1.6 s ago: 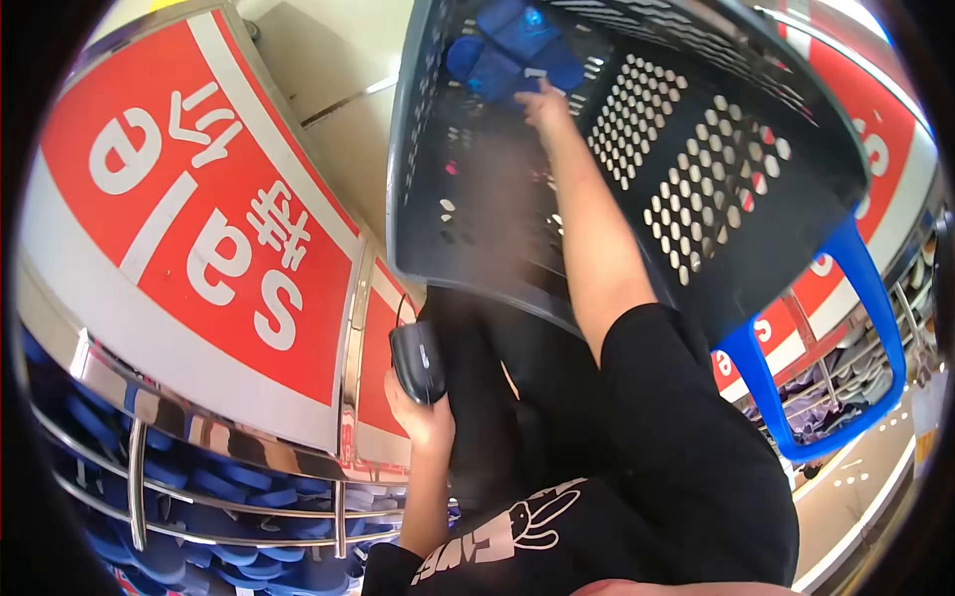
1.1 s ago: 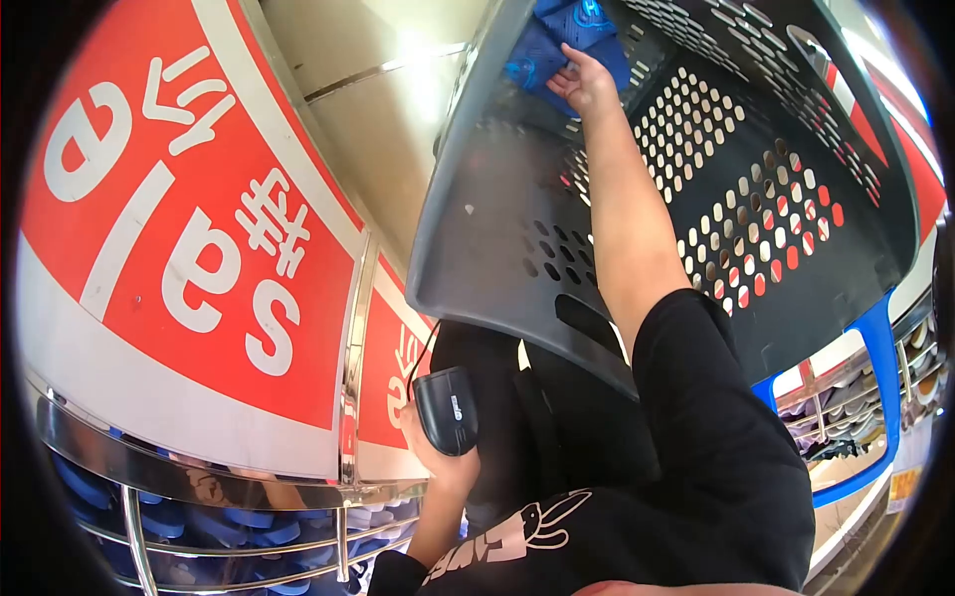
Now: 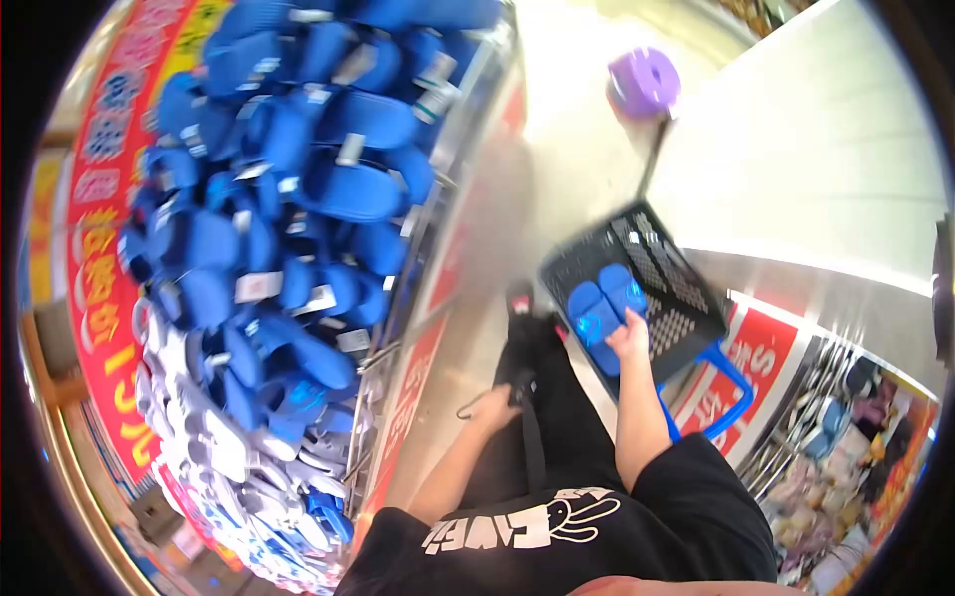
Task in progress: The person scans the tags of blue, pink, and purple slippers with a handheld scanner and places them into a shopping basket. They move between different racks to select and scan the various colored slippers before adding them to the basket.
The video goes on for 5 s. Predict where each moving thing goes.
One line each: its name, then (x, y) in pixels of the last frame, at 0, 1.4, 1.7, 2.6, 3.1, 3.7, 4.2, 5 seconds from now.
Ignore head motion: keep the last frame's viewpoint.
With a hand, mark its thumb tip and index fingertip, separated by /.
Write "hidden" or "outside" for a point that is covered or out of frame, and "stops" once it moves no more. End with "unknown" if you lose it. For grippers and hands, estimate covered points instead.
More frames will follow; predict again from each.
black handheld barcode scanner: (521, 392) (266, 324) (266, 278) (277, 298) (281, 266) (254, 237) (239, 213) (244, 208)
pair of blue slippers: (607, 314) (231, 145) stops
left hand: (520, 409)/(510, 394) (277, 331)/(286, 331) (274, 269)/(279, 271) (296, 295)/(300, 300) (301, 263)/(302, 270) (268, 234)/(264, 238) (256, 222)/(232, 226) (254, 222)/(241, 224)
right hand: (627, 308)/(617, 304) (192, 122)/(196, 140) (285, 138)/(305, 146) (274, 175)/(271, 186) (244, 145)/(249, 164) (206, 140)/(214, 166) (167, 140)/(172, 168) (193, 153)/(205, 174)

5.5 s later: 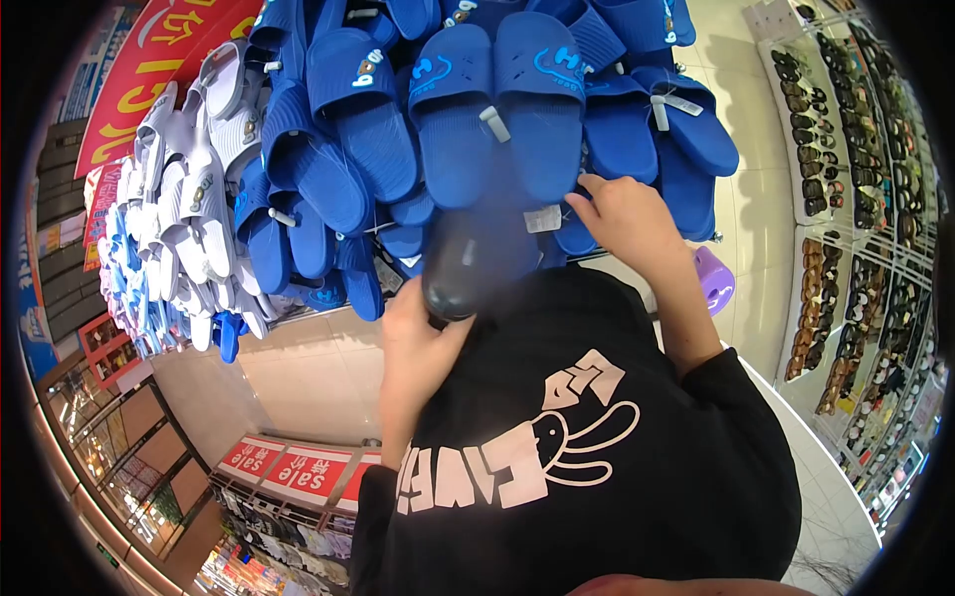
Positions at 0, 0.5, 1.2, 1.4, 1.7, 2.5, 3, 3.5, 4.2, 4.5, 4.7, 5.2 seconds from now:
black handheld barcode scanner: (463, 268) (482, 279) (455, 300) (455, 303) (469, 301) (360, 373) (360, 406) (361, 415) (327, 447) (340, 466) (354, 474) (432, 518)
pair of blue slippers: (497, 112) (498, 105) (476, 62) (475, 68) (477, 65) (442, 115) hidden hidden hidden hidden hidden hidden
black shopping basket with blue handle: hidden hidden hidden hidden hidden hidden (521, 413) (532, 400) (485, 434) (462, 456) (458, 466) (470, 482)
left hand: (466, 304)/(447, 277) (489, 319)/(470, 289) (460, 335)/(446, 304) (460, 335)/(446, 309) (472, 334)/(458, 309) (358, 397)/(354, 373) (349, 419)/(353, 397) (355, 432)/(351, 413) (317, 456)/(315, 442) (326, 474)/(327, 460) (345, 481)/(345, 466) (420, 521)/(433, 510)
right hand: (574, 204)/(597, 206) (497, 128)/(528, 125) (481, 65)/(492, 66) (481, 68)/(492, 69) (478, 68)/(497, 62) (434, 311)/(431, 296) (511, 427)/(515, 425) (478, 459)/(491, 459) (442, 452)/(445, 449) (418, 470)/(422, 466) (413, 488)/(420, 483) (450, 509)/(450, 501)

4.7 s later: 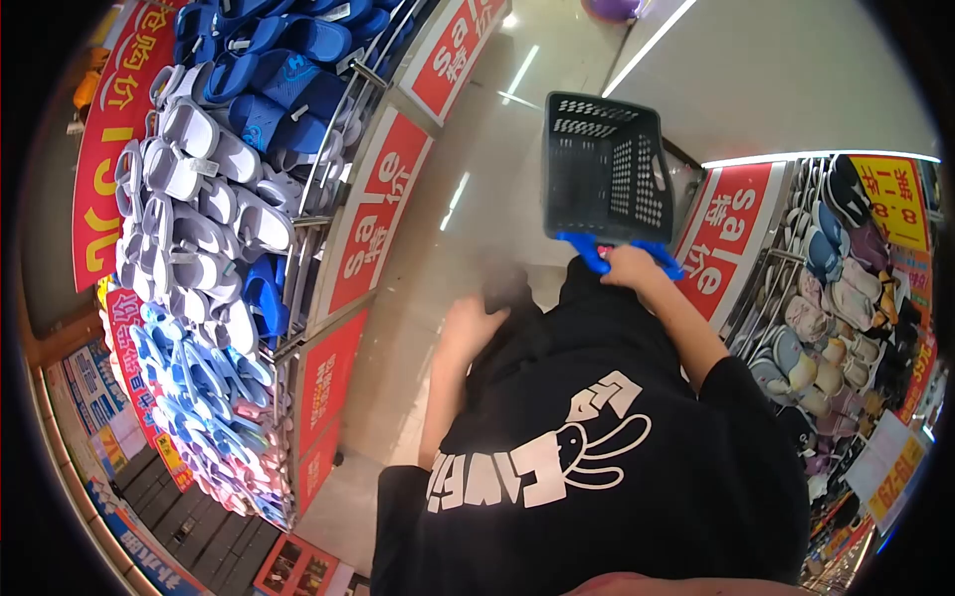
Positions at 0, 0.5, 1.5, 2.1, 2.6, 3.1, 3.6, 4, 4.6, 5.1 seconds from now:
black handheld barcode scanner: (504, 288) (669, 280) (656, 201) (633, 121) (607, 113) (532, 176) (448, 257) (401, 333) (370, 424) (351, 461)
black shopping basket with blue handle: (606, 171) (640, 179) (533, 141) (510, 160) (493, 184) (435, 253) (380, 328) (362, 383) (341, 443) (331, 477)
left hand: (501, 311)/(485, 292) (663, 302)/(656, 265) (650, 226)/(642, 208) (642, 139)/(632, 140) (618, 129)/(612, 129) (537, 199)/(527, 201) (467, 271)/(441, 272) (402, 340)/(399, 349) (381, 429)/(366, 430) (361, 465)/(352, 468)
right hand: (609, 277)/(610, 267) (680, 281)/(670, 274) (651, 148)/(650, 151) (590, 96)/(589, 100) (551, 92)/(552, 97) (479, 158)/(481, 163) (401, 235)/(404, 235) (363, 322)/(366, 321) (336, 401)/(335, 398) (324, 451)/(324, 447)

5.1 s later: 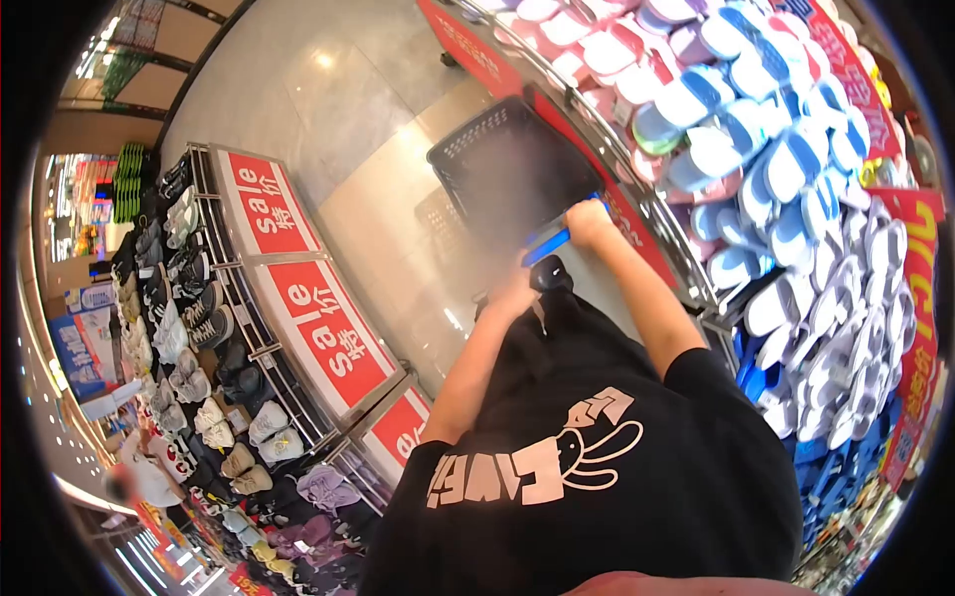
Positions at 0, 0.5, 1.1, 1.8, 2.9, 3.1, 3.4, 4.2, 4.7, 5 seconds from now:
black handheld barcode scanner: (548, 276) (477, 187) (407, 119) (296, 131) (301, 10) outside outside outside outside outside
black shopping basket with blue handle: (515, 176) (454, 100) (412, 60) (415, 58) (406, 45) stops
left hand: (538, 294)/(529, 254) (462, 191)/(464, 170) (392, 130)/(399, 123) (292, 138)/(295, 141) (297, 14)/(296, 17) outside outside outside outside outside
right hand: (579, 233)/(579, 231) (518, 153)/(517, 153) (471, 91)/(470, 93) (447, 70)/(448, 70) outside outside outside outside outside outside

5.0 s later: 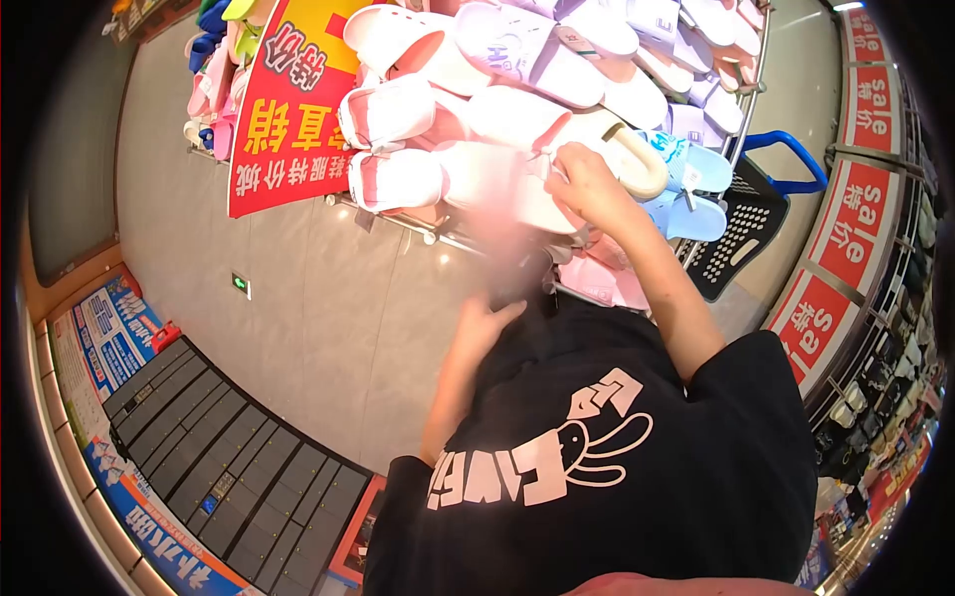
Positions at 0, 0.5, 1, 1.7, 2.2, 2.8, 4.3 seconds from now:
black handheld barcode scanner: (515, 271) (543, 271) (524, 272) (499, 288) (509, 271) (513, 272) (537, 365)
left hand: (514, 308)/(510, 290) (539, 303)/(532, 278) (528, 300)/(521, 274) (502, 330)/(492, 303) (517, 306)/(506, 287) (521, 307)/(511, 290) (539, 395)/(525, 371)
right hand: (552, 179)/(564, 171) (543, 173)/(547, 169) (535, 201)/(540, 190) (522, 189)/(513, 192) (529, 190)/(523, 197) (530, 193)/(522, 197) (534, 174)/(538, 166)

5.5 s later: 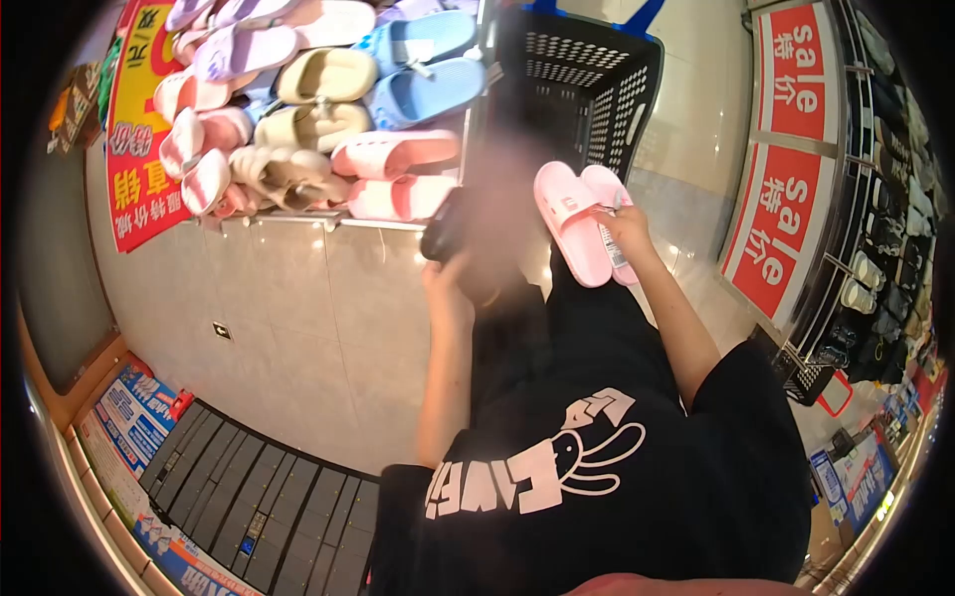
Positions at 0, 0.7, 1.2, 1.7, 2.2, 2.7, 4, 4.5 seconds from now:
black handheld barcode scanner: (454, 231) (464, 205) (462, 232) (487, 205) (465, 187) (408, 305) (227, 319) (197, 270)
pair of pink slippers: (589, 221) (575, 167) (548, 125) (546, 119) (546, 119) (546, 119) hidden hidden
left hand: (474, 255)/(476, 245) (487, 219)/(471, 204) (477, 232)/(463, 223) (498, 225)/(476, 207) (481, 212)/(474, 204) (417, 327)/(404, 310) (235, 326)/(239, 324) (203, 280)/(207, 279)
right hand: (591, 217)/(602, 222) (578, 148)/(581, 153) (550, 123)/(557, 120) (576, 171)/(581, 175) (573, 184)/(577, 184) (574, 227)/(580, 229) (179, 199)/(168, 190) (191, 175)/(182, 158)

